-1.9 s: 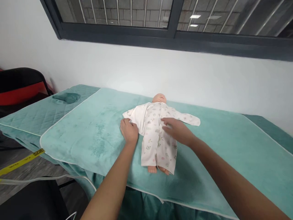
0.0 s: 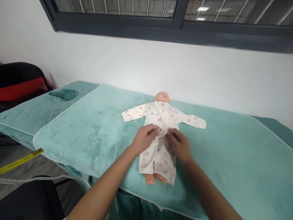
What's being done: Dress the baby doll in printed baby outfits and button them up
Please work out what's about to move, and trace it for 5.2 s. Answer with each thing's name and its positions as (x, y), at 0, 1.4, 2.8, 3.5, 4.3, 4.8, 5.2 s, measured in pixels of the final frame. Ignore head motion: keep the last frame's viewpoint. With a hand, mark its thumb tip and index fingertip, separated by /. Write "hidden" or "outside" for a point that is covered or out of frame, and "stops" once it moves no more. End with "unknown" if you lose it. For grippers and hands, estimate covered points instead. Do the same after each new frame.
left hand: (158, 128)/(161, 131) (165, 97)/(166, 98) (167, 98)/(164, 97) (162, 101)/(163, 98) (158, 103)/(160, 101) (159, 103)/(159, 100) (160, 105)/(160, 101)
right hand: (168, 132)/(166, 136) (167, 97)/(166, 100) (163, 102)/(164, 99) (166, 100)/(167, 99) (167, 99)/(164, 103) (165, 109)/(167, 108) (165, 107)/(167, 108)

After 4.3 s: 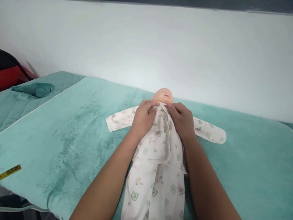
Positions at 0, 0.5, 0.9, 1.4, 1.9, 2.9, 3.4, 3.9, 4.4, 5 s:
left hand: (156, 110)/(160, 106) (157, 112)/(157, 107) (159, 116)/(160, 109) (160, 114)/(160, 111) (166, 117)/(167, 117) (167, 116)/(166, 113) (167, 115)/(164, 114) (167, 114)/(164, 113) (165, 113)/(165, 113) (168, 116)/(166, 112)
right hand: (170, 105)/(166, 109) (166, 119)/(170, 118) (167, 118)/(169, 117) (173, 115)/(172, 117) (172, 116)/(169, 113) (170, 116)/(168, 115) (169, 117)/(167, 114) (169, 118)/(167, 113) (171, 117)/(169, 113) (166, 120)/(166, 114)

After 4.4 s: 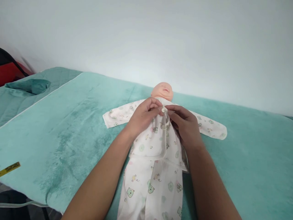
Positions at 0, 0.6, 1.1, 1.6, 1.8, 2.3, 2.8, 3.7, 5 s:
left hand: (163, 108)/(163, 108) (165, 112)/(164, 107) (160, 116)/(160, 107) (160, 114)/(163, 111) (161, 112)/(163, 110) (159, 116)/(159, 111) (160, 123)/(162, 115) (159, 124)/(163, 116) (159, 118)/(158, 112)
right hand: (169, 112)/(167, 108) (164, 115)/(164, 110) (163, 116)/(164, 110) (163, 115)/(164, 111) (164, 115)/(164, 110) (161, 123)/(171, 133) (171, 119)/(178, 126) (165, 121)/(167, 125) (162, 120)/(160, 120)

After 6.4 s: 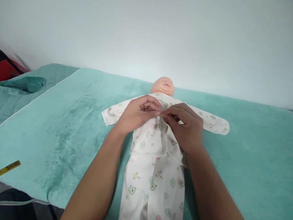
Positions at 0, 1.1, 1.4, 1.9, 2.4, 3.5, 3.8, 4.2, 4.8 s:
left hand: (162, 113)/(160, 107) (165, 110)/(162, 105) (165, 110)/(162, 105) (159, 113)/(161, 108) (166, 128)/(163, 125) (167, 123)/(162, 123) (167, 121)/(162, 123) (165, 119)/(161, 121) (162, 122)/(163, 122)
right hand: (167, 114)/(163, 116) (171, 111)/(169, 113) (170, 112)/(168, 113) (170, 115)/(179, 127) (178, 128)/(175, 130) (171, 122)/(169, 129) (166, 126)/(168, 125) (164, 125)/(169, 122) (164, 127)/(168, 122)

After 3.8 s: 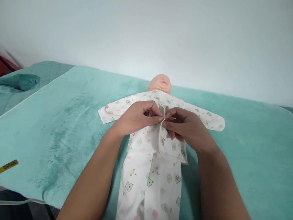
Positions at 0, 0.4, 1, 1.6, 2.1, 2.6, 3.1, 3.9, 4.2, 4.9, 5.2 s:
white printed baby shirt: (158, 128) (158, 129) (158, 128) (158, 128) (158, 127) (158, 124) (159, 132) (157, 121) stops
left hand: (163, 118)/(159, 120) (161, 116)/(158, 118) (159, 119)/(160, 119) (159, 119)/(160, 116) (159, 117)/(162, 115) (146, 125)/(150, 128) (127, 155)/(124, 163) (104, 113)/(105, 103) (95, 112)/(97, 99) (96, 112)/(99, 101) (110, 109)/(113, 101)
right hand: (163, 123)/(165, 122) (161, 122)/(165, 119) (161, 124)/(165, 119) (165, 119)/(164, 118) (165, 117)/(164, 116) (178, 118)/(178, 110) (177, 182)/(169, 163) (213, 123)/(220, 130) (221, 122)/(224, 126) (225, 124)/(228, 118) (206, 123)/(204, 115)

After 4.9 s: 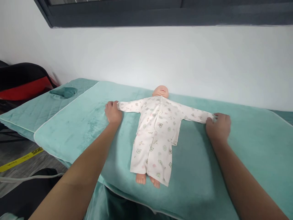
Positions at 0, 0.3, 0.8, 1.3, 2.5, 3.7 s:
left hand: (116, 110)/(118, 103) (125, 108)/(127, 103) (123, 108)/(124, 106) (122, 107)/(124, 107) (139, 137)/(139, 132) (145, 186)/(143, 169)
right hand: (209, 118)/(212, 115) (195, 118)/(195, 113) (184, 127)/(186, 125) (173, 141)/(174, 141) (154, 139)/(150, 131) (153, 184)/(160, 184)

